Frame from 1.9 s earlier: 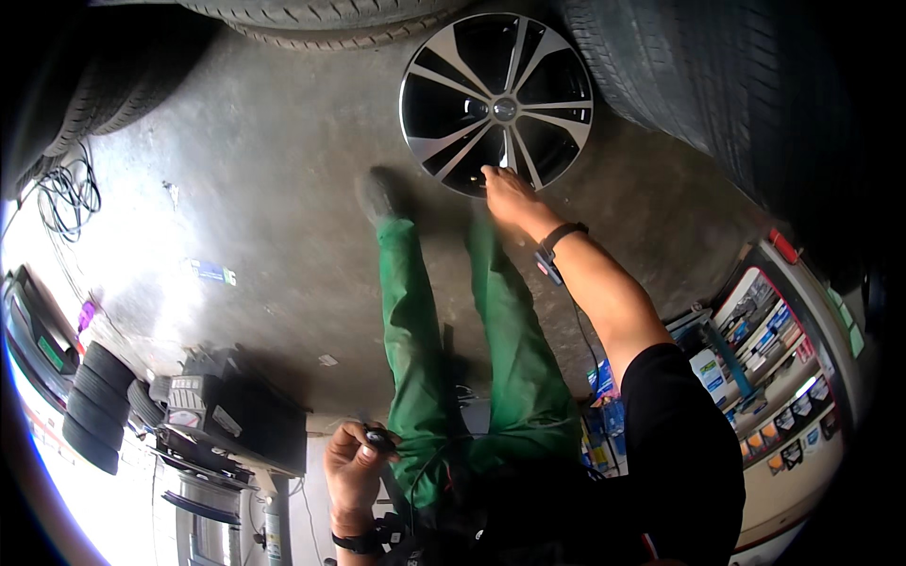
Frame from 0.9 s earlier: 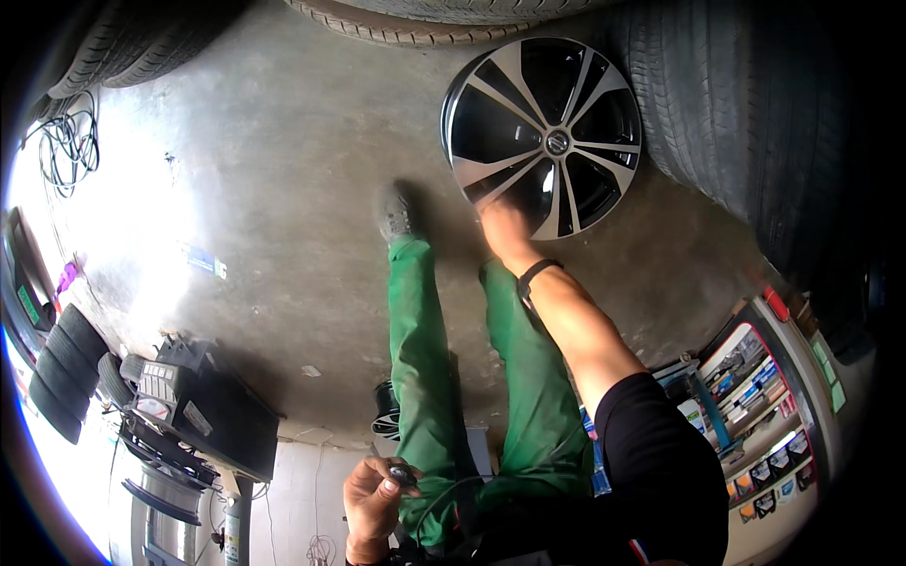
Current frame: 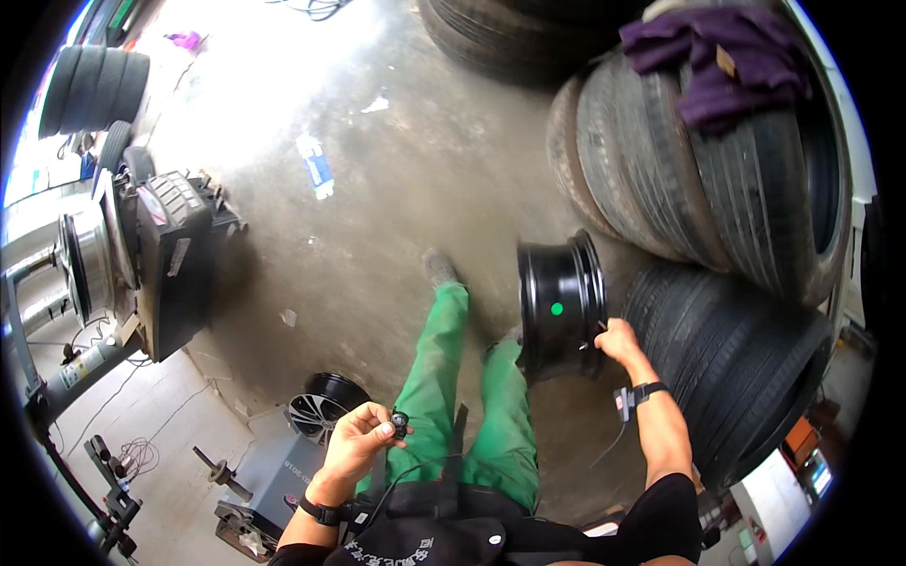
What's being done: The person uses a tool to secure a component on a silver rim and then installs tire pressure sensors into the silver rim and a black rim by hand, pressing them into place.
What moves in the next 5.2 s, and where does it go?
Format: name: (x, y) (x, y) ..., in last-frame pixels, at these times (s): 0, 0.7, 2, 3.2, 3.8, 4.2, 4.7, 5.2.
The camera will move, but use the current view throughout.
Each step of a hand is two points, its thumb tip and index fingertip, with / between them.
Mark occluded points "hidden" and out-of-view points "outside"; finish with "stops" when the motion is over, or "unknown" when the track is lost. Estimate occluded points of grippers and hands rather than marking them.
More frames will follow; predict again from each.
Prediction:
black alloy wheel rim: (561, 307) (434, 123) outside outside (153, 21) stops
small black tire pressure sensor: (399, 423) (121, 281) (67, 73) hidden (108, 21) (117, 13) (121, 23) (137, 24)
left hand: (390, 422)/(384, 422) (115, 280)/(122, 282) (65, 75)/(67, 76) unknown
right hand: (599, 341)/(607, 334) (447, 80)/(458, 83) outside outside (140, 17)/(143, 15) (139, 22)/(142, 21) (139, 29)/(141, 29) (133, 30)/(133, 34)

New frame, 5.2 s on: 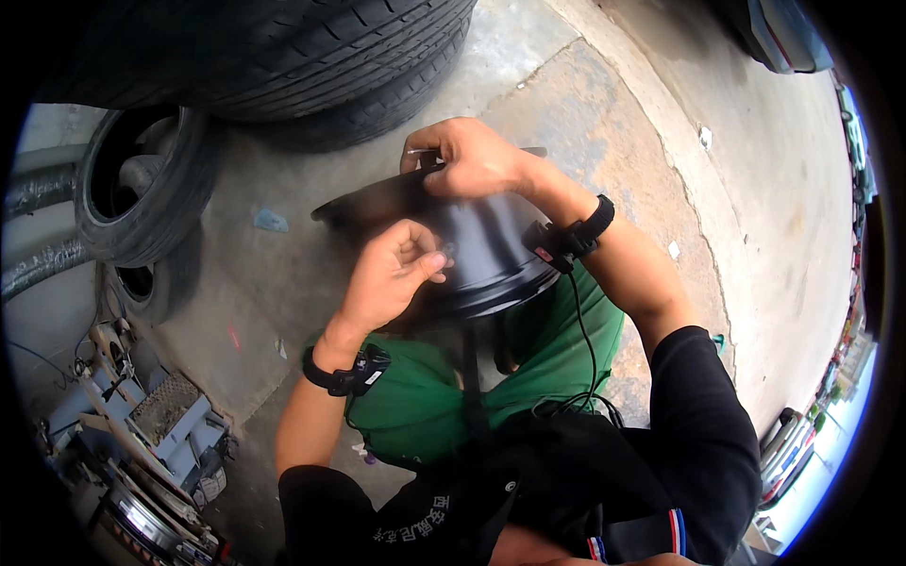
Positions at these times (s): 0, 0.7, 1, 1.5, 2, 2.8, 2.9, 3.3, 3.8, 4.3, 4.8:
right hand: (435, 184)/(418, 171) (478, 202)/(495, 202) (476, 204)/(491, 206) (466, 206)/(485, 203) stops

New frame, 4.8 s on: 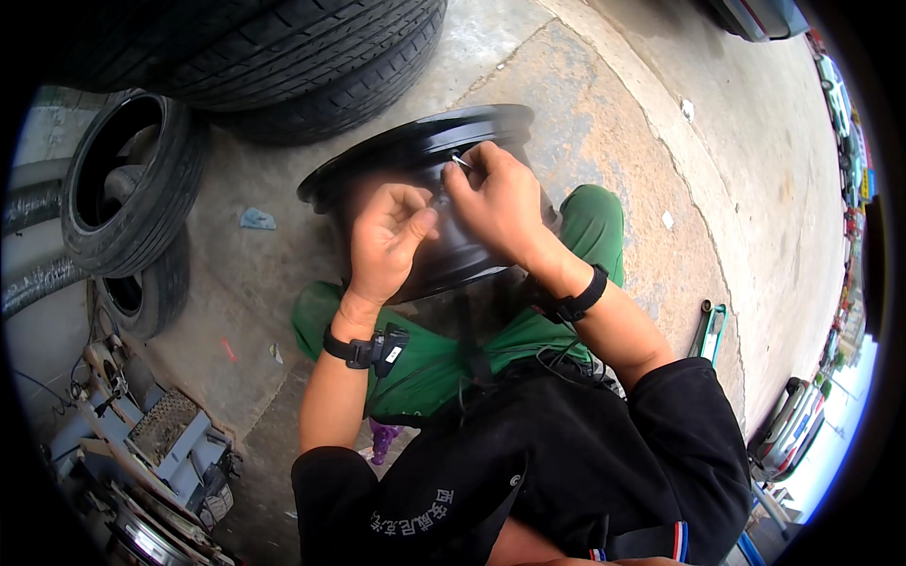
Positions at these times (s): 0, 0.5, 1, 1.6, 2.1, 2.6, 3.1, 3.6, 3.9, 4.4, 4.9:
small black tire pressure sensor: (439, 204) (440, 203) (439, 201) (439, 201) (438, 200) (462, 185) (461, 177) (458, 174) stops
small metal hex key: (462, 163) (461, 161) (469, 151) (466, 153) (477, 148) (478, 174) (478, 171) (482, 169) (481, 170) (485, 164) (486, 162)
right hand: (454, 170)/(471, 170) (454, 167)/(470, 167) (460, 156)/(469, 178) (454, 163)/(469, 181) (476, 160)/(473, 174) (464, 201)/(465, 189) (460, 188)/(467, 188) (461, 178)/(481, 186) (460, 176)/(480, 186) (463, 172)/(483, 183) (463, 171)/(486, 182)

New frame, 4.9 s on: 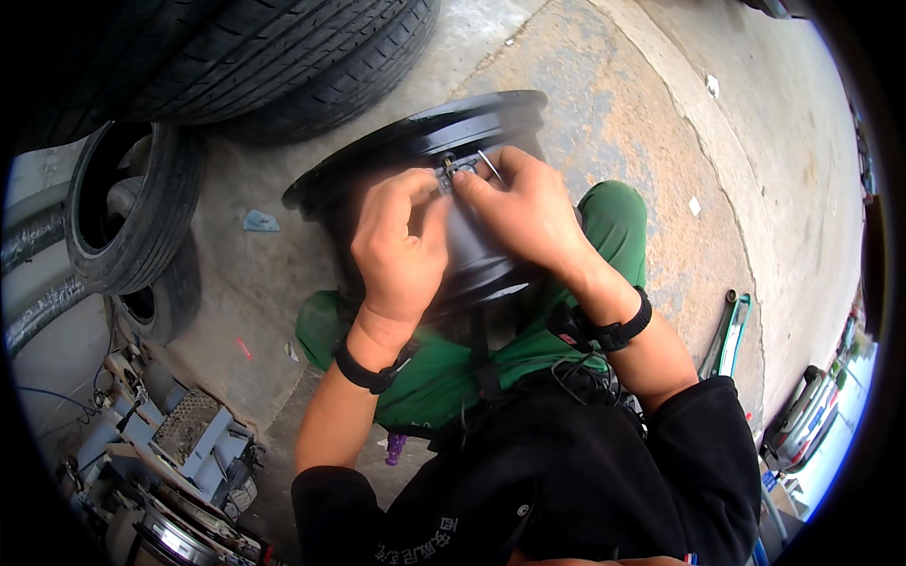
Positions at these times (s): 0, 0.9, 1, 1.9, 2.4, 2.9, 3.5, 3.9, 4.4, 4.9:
left hand: (441, 197)/(429, 177) (444, 197)/(431, 173) (442, 197)/(431, 174) (443, 198)/(432, 185) (443, 196)/(432, 185) (448, 204)/(440, 195) (448, 205)/(450, 201) (444, 204)/(439, 192) (434, 203)/(422, 187) (434, 206)/(420, 184)
right hand: (461, 179)/(491, 187) (461, 178)/(488, 191) (462, 177)/(488, 191) (470, 178)/(493, 199) (470, 177)/(492, 197) (473, 191)/(487, 198) (483, 195)/(471, 202) (478, 190)/(467, 199) (486, 194)/(464, 191) (486, 196)/(468, 194)

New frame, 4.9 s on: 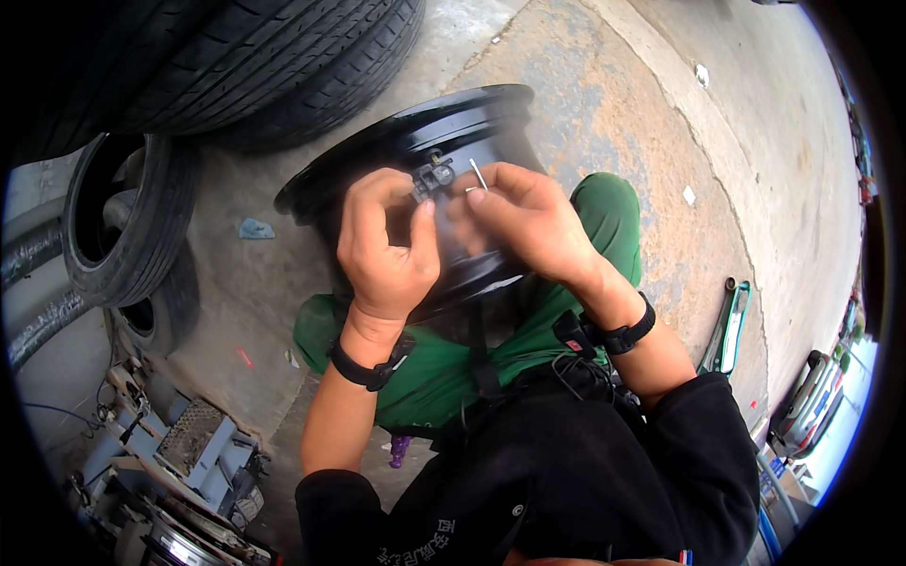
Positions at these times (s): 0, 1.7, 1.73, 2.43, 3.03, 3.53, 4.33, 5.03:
small black tire pressure sensor: (433, 177) (439, 167) (439, 167) (437, 168) (436, 169) (436, 171) (436, 177) (450, 188)
small metal hex key: (477, 174) (482, 136) (482, 138) (482, 137) (483, 140) (483, 141) (483, 150) (497, 154)
right hand: (474, 190)/(457, 190) (469, 152)/(468, 157) (469, 153)/(468, 156) (460, 152)/(463, 153) (464, 155)/(470, 159) (459, 150)/(464, 153) (459, 164)/(467, 161) (481, 168)/(480, 164)

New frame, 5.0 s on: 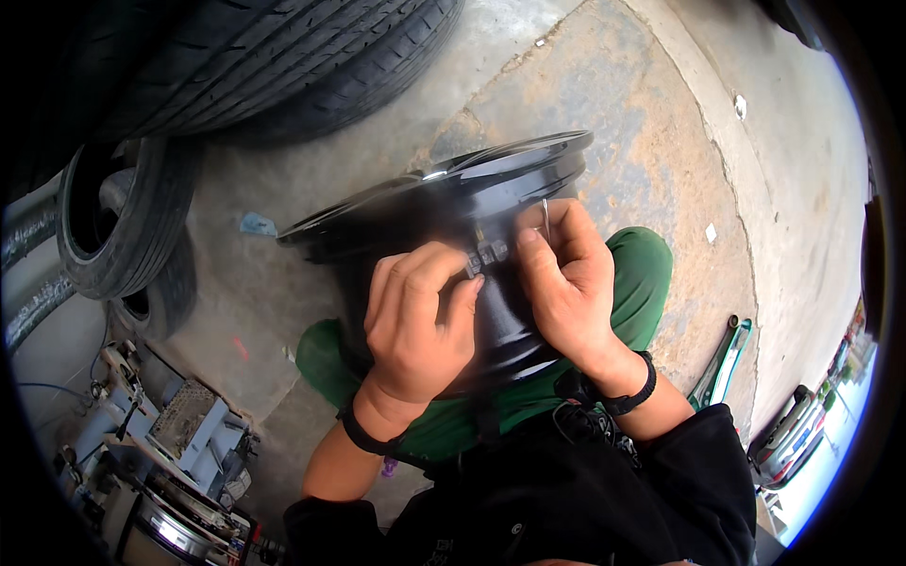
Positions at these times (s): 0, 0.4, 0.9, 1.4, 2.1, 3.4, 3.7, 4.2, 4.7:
small metal hex key: (545, 218) (554, 233) (545, 246) (542, 249) (527, 250) (499, 232) (506, 233) (522, 248) (523, 249)
left hand: (468, 273)/(461, 255) (474, 274)/(464, 260) (473, 281)/(460, 266) (472, 283)/(459, 259) (476, 277)/(463, 260) (451, 268)/(447, 253) (458, 267)/(453, 254) (472, 276)/(458, 260) (475, 278)/(459, 260)
right hand: (524, 232)/(523, 226) (516, 252)/(532, 241) (490, 289)/(523, 240) (491, 284)/(524, 243) (491, 276)/(523, 249) (478, 267)/(509, 233) (479, 263)/(510, 235) (492, 271)/(524, 247) (490, 276)/(522, 248)

